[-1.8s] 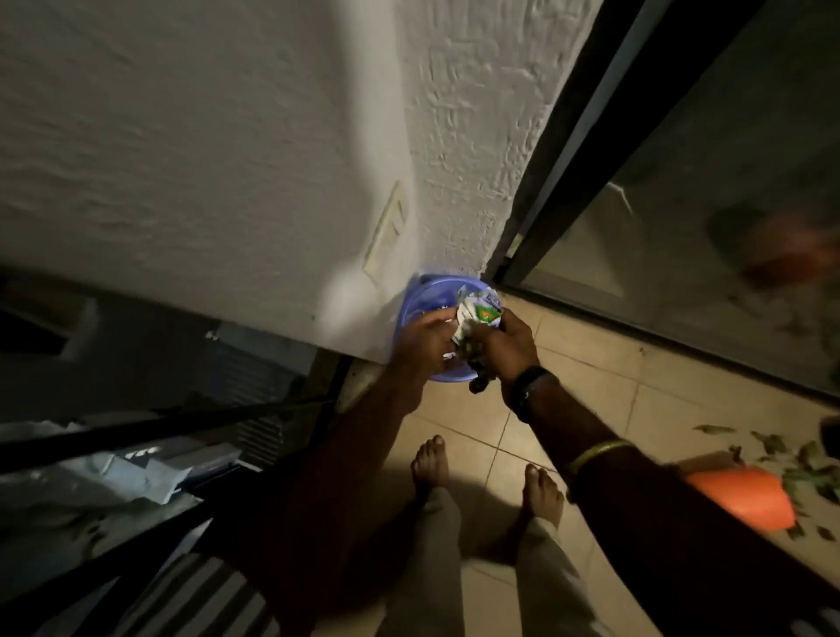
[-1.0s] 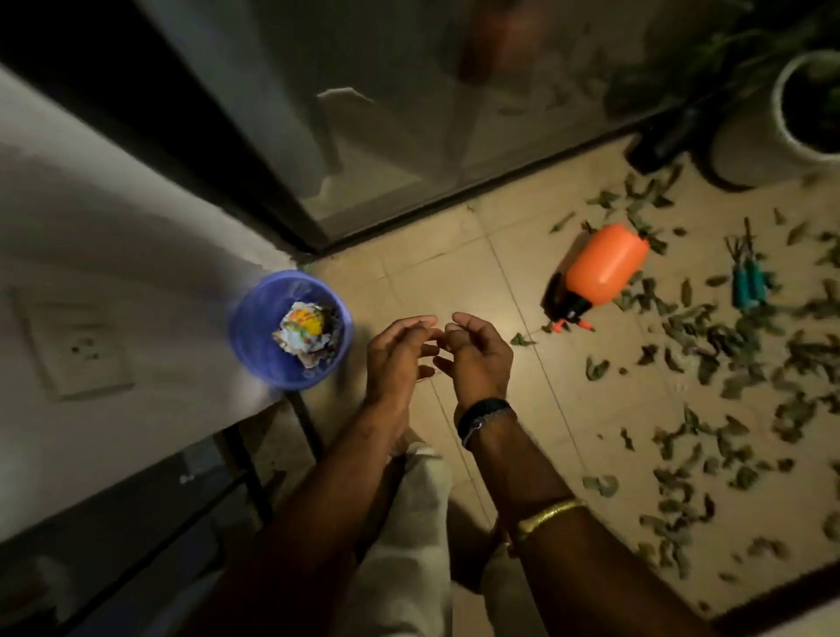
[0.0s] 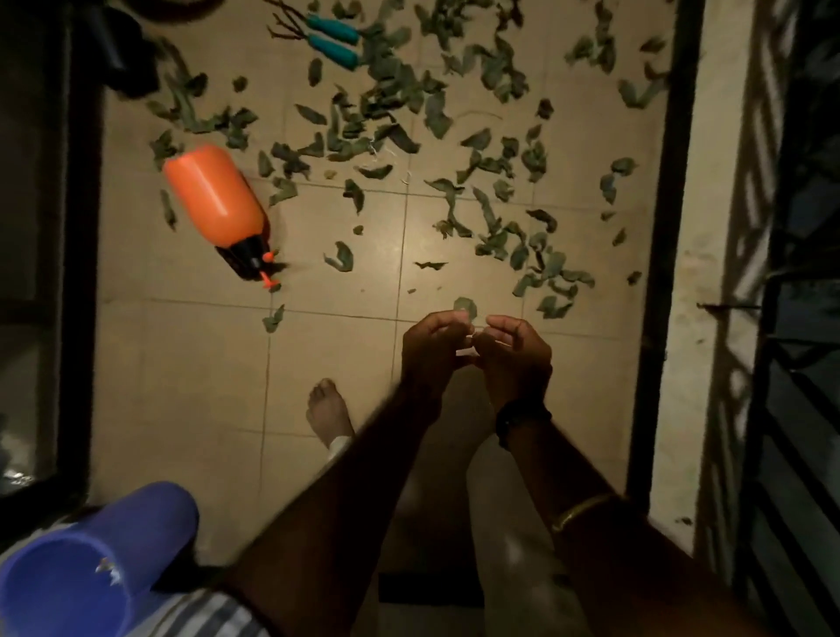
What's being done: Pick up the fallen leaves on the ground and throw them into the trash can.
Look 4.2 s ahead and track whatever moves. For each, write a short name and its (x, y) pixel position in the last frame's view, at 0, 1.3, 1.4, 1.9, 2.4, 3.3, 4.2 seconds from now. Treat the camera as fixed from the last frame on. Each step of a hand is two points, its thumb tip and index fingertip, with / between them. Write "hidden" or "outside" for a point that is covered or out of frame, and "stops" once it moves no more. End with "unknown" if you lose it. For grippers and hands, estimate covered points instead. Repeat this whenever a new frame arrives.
handful of green leaves: (554, 278) (554, 278) (552, 297) (539, 284) (535, 283) (493, 285) (466, 284)
left hand: (466, 323)/(469, 322) (506, 296)/(521, 293) (511, 301)/(521, 298) (533, 296)/(546, 298) (525, 286)/(536, 287) (496, 282)/(496, 287) (472, 289)/(481, 290)
right hand: (477, 326)/(482, 320) (548, 308)/(560, 304) (546, 306)/(561, 302) (535, 299)/(538, 297) (567, 290)/(571, 277) (526, 274)/(538, 253) (482, 283)/(481, 272)

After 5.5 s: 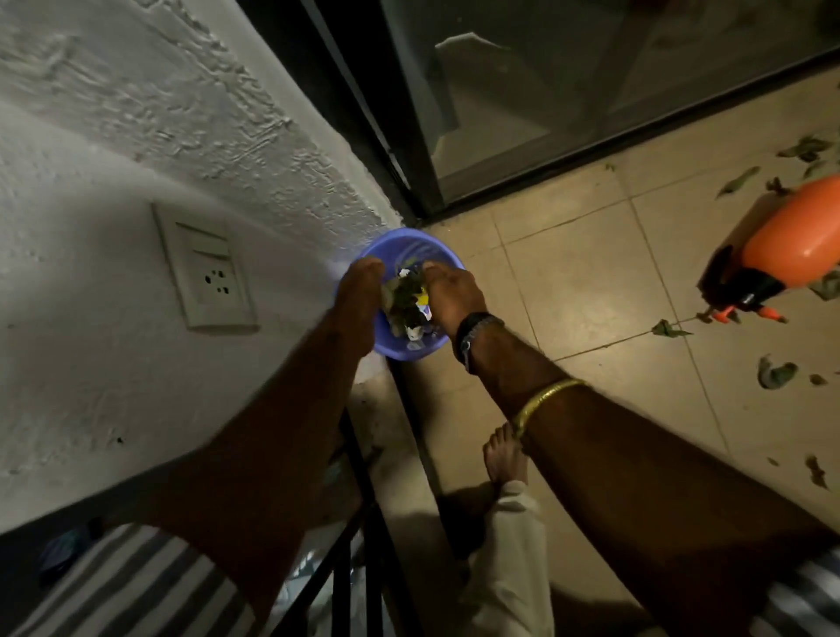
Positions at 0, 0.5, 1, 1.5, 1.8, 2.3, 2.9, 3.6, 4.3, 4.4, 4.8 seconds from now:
left hand: (381, 264)/(389, 263) (622, 295)/(639, 292) outside outside outside outside outside outside outside outside outside
right hand: (429, 266)/(415, 272) (680, 326)/(675, 321) outside outside outside outside outside outside outside outside outside

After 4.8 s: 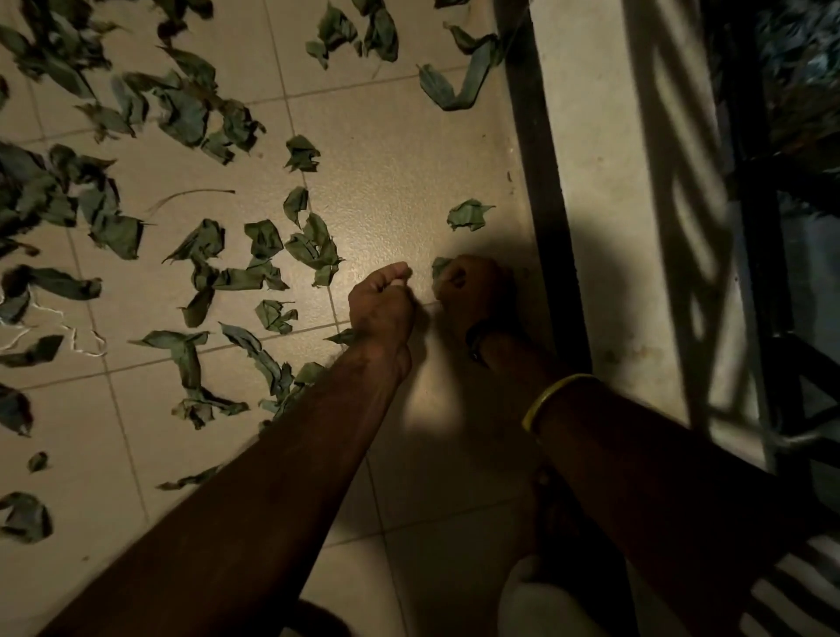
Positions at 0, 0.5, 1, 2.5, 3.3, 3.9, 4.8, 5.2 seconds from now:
handful of green leaves: hidden hidden (374, 290) (334, 412) (334, 446) (306, 395) (211, 423) outside
left hand: (401, 294)/(413, 272) (393, 287)/(404, 265) (365, 298)/(371, 274) (289, 441)/(308, 437) (286, 479)/(301, 468) (225, 438)/(239, 436) outside unknown
right hand: (453, 273)/(448, 285) (439, 290)/(425, 291) (470, 230)/(453, 201) (302, 443)/(296, 451) (379, 412)/(379, 411) (316, 423)/(326, 358) outside/(6, 621) unknown

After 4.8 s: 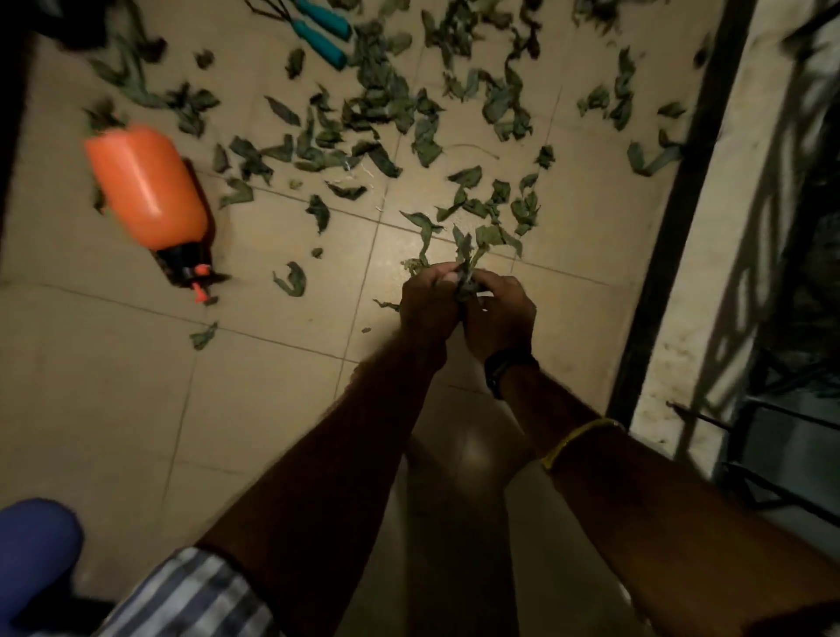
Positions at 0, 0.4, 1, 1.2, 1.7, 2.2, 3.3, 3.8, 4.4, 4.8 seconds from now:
handful of green leaves: (466, 269) (397, 268) (107, 430) (24, 499) outside outside outside hidden hidden hidden
left hand: (454, 276)/(463, 271) (310, 309)/(338, 290) outside outside outside outside (308, 263)/(331, 254) (532, 143)/(537, 146) (526, 181)/(530, 180) (521, 182)/(524, 184)
right hand: (469, 289)/(464, 283) (350, 337)/(346, 292) outside outside outside outside (363, 267)/(364, 240) (579, 168)/(588, 160) (561, 148)/(553, 140) (544, 169)/(547, 163)

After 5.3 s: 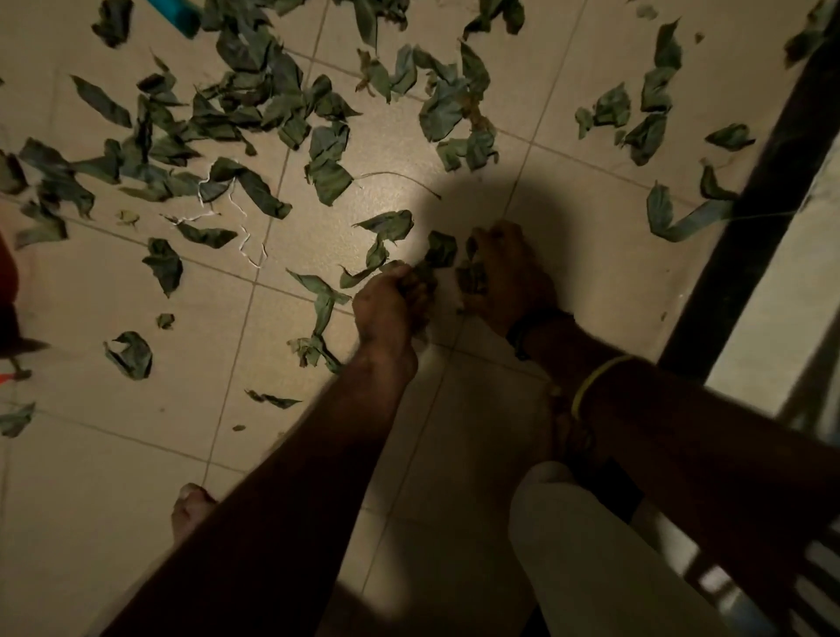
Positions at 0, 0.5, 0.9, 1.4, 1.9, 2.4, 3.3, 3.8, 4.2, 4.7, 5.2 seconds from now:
handful of green leaves: (427, 278) (430, 307) (392, 309) (393, 314) (386, 297) (386, 323) (355, 312) (357, 297) (326, 335) (317, 353) (318, 365)
left hand: (410, 276)/(418, 272) (412, 297)/(431, 292) (355, 303)/(367, 295) (350, 306)/(365, 299) (342, 297)/(357, 293) (337, 323)/(356, 320) (298, 306)/(317, 302) (282, 291)/(321, 296) (262, 340)/(275, 339) (249, 375)/(260, 374) (251, 382)/(259, 380)
right hand: (466, 294)/(478, 245) (419, 314)/(418, 304) (428, 286)/(425, 259) (434, 275)/(427, 267) (385, 293)/(379, 280) (405, 303)/(408, 289) (384, 249)/(381, 252) (300, 311)/(291, 299) (362, 327)/(372, 316) (319, 327)/(319, 324) (333, 314)/(317, 321)

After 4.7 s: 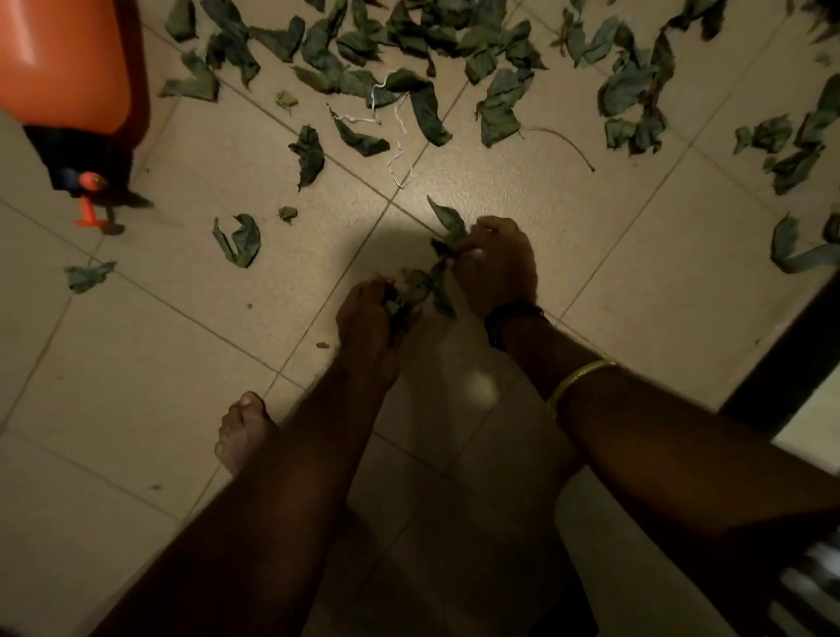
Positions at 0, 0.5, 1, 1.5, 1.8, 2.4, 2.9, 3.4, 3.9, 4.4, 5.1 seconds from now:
handful of green leaves: (407, 294) (393, 309) (372, 280) (359, 309) (358, 354) (310, 378) (298, 372) (86, 421) hidden hidden outside
left hand: (384, 280)/(396, 281) (376, 290)/(387, 289) (353, 263)/(372, 262) (346, 288)/(355, 285) (354, 322)/(368, 317) (296, 369)/(301, 360) (287, 365)/(292, 358) (87, 404)/(72, 397) unknown
right hand: (459, 254)/(455, 252) (468, 248)/(452, 249) (398, 269)/(389, 255) (426, 280)/(414, 282) (368, 350)/(353, 330) (362, 333)/(346, 314) (322, 349)/(320, 342) (130, 385)/(120, 389) unknown

